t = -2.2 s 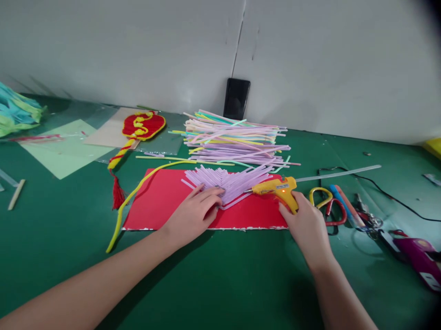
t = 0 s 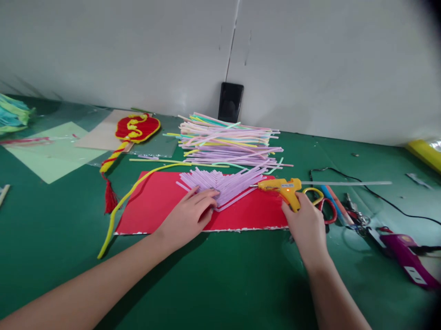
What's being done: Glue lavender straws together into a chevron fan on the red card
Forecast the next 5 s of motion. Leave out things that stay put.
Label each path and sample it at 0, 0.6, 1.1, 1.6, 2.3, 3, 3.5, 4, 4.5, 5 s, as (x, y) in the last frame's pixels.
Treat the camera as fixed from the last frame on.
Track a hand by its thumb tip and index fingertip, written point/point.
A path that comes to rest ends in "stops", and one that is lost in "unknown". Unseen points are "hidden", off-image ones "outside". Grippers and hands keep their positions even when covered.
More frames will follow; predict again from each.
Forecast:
yellow hot glue gun: (285, 188) (288, 188) (301, 186) (304, 184) (310, 185) stops
right hand: (285, 201)/(291, 194) (286, 200)/(294, 194) (293, 195)/(305, 192) (299, 190)/(303, 186) (264, 189)/(259, 188) (262, 186)/(256, 185) (261, 186)/(257, 185) (261, 186)/(257, 185) (260, 187)/(256, 184) (254, 190)/(248, 188)

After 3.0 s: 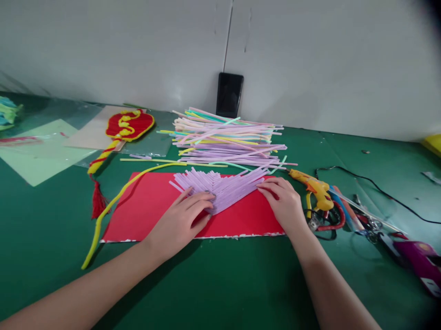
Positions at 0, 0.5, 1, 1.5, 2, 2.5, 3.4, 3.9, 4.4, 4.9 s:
right hand: (262, 188)/(256, 187) (262, 188)/(257, 186) (262, 188)/(257, 186) (261, 189)/(256, 186) (253, 192)/(247, 190) (252, 193)/(248, 191) (249, 195)/(243, 194) (246, 197)/(240, 195) (244, 197)/(239, 195) (242, 199)/(236, 196)

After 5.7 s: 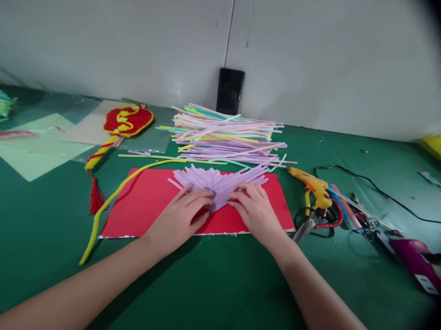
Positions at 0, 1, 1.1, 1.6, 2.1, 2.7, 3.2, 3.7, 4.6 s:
lavender straw chevron fan: (218, 185) (218, 185) (218, 185) (218, 185) (218, 185) (218, 185) (229, 182) (221, 186) (233, 194)
left hand: (206, 213)/(213, 210) (206, 212)/(213, 209) (206, 213)/(213, 210) (206, 213)/(213, 209) (206, 213)/(213, 208) (206, 212)/(214, 202) (223, 200)/(222, 197) (202, 193)/(212, 198) (222, 194)/(228, 162)
right hand: (233, 200)/(228, 199) (271, 184)/(265, 179) (268, 184)/(262, 180) (262, 185)/(256, 184) (279, 182)/(275, 177) (270, 183)/(267, 178) (272, 181)/(268, 179) (270, 183)/(275, 180) (259, 191)/(255, 185)

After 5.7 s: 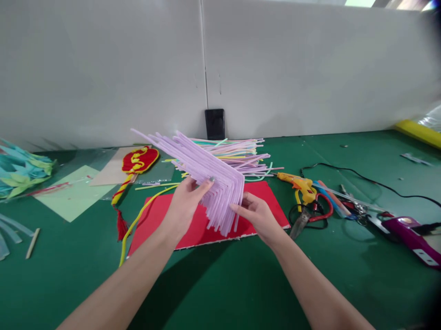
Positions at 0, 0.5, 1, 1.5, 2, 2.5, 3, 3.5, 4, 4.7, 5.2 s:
yellow hot glue gun: (302, 185) (302, 185) (302, 185) (302, 185) (302, 185) (298, 183) (303, 175) (279, 172) (273, 175) stops
lavender straw chevron fan: (213, 179) (215, 185) (214, 185) (220, 190) (216, 188) (207, 179) (207, 178) (206, 179) (211, 181) stops
left hand: (215, 181)/(213, 174) (220, 189)/(221, 185) (222, 192)/(220, 181) (223, 196)/(225, 191) (222, 195)/(228, 189) (208, 182)/(208, 176) (205, 181)/(208, 176) (211, 184)/(209, 181) (215, 184)/(210, 173) stops
right hand: (231, 206)/(230, 200) (238, 199)/(236, 203) (247, 191)/(240, 193) (244, 196)/(237, 188) (244, 200)/(232, 194) (303, 183)/(309, 189) (306, 184)/(308, 188) (263, 186)/(277, 185) (262, 190)/(271, 184) (263, 190)/(268, 188) (264, 190)/(268, 189)

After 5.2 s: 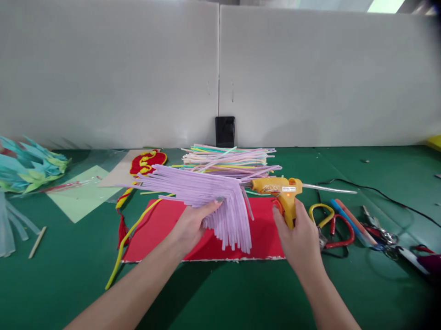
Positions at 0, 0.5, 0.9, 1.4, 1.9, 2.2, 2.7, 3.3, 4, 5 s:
lavender straw chevron fan: (218, 194) (218, 194) (217, 193) (215, 192) (213, 190) (213, 189) (211, 188) (208, 186) (203, 183) (195, 177)
left hand: (223, 199)/(218, 185) (222, 199)/(218, 186) (221, 199)/(216, 185) (219, 197)/(214, 183) (217, 194)/(212, 177) (215, 193)/(211, 177) (212, 191)/(210, 179) (211, 190)/(207, 177) (206, 186)/(203, 177) (198, 179)/(196, 171)

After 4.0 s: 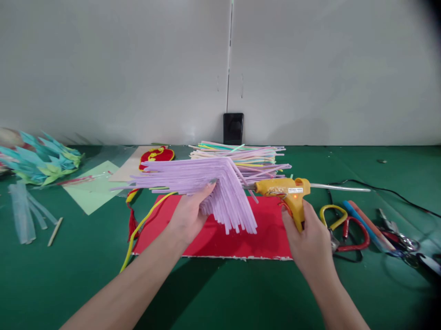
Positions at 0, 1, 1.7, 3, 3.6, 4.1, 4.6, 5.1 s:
yellow hot glue gun: (290, 192) (288, 194) (288, 195) (288, 196) (305, 194) stops
lavender straw chevron fan: (212, 179) (204, 173) (199, 168) (190, 163) (219, 184) (221, 184) (216, 183) (215, 182)
left hand: (215, 182)/(212, 173) (207, 175)/(205, 167) (202, 170)/(198, 164) (192, 164)/(190, 160) (221, 188)/(220, 182) (225, 190)/(222, 178) (223, 187)/(218, 173) (222, 185)/(218, 174)
right hand: (284, 209)/(289, 204) (283, 211)/(289, 204) (283, 211)/(290, 202) (284, 212)/(291, 203) (310, 200)/(314, 195) (261, 219)/(256, 222) (265, 218)/(260, 224) (265, 218)/(262, 223)

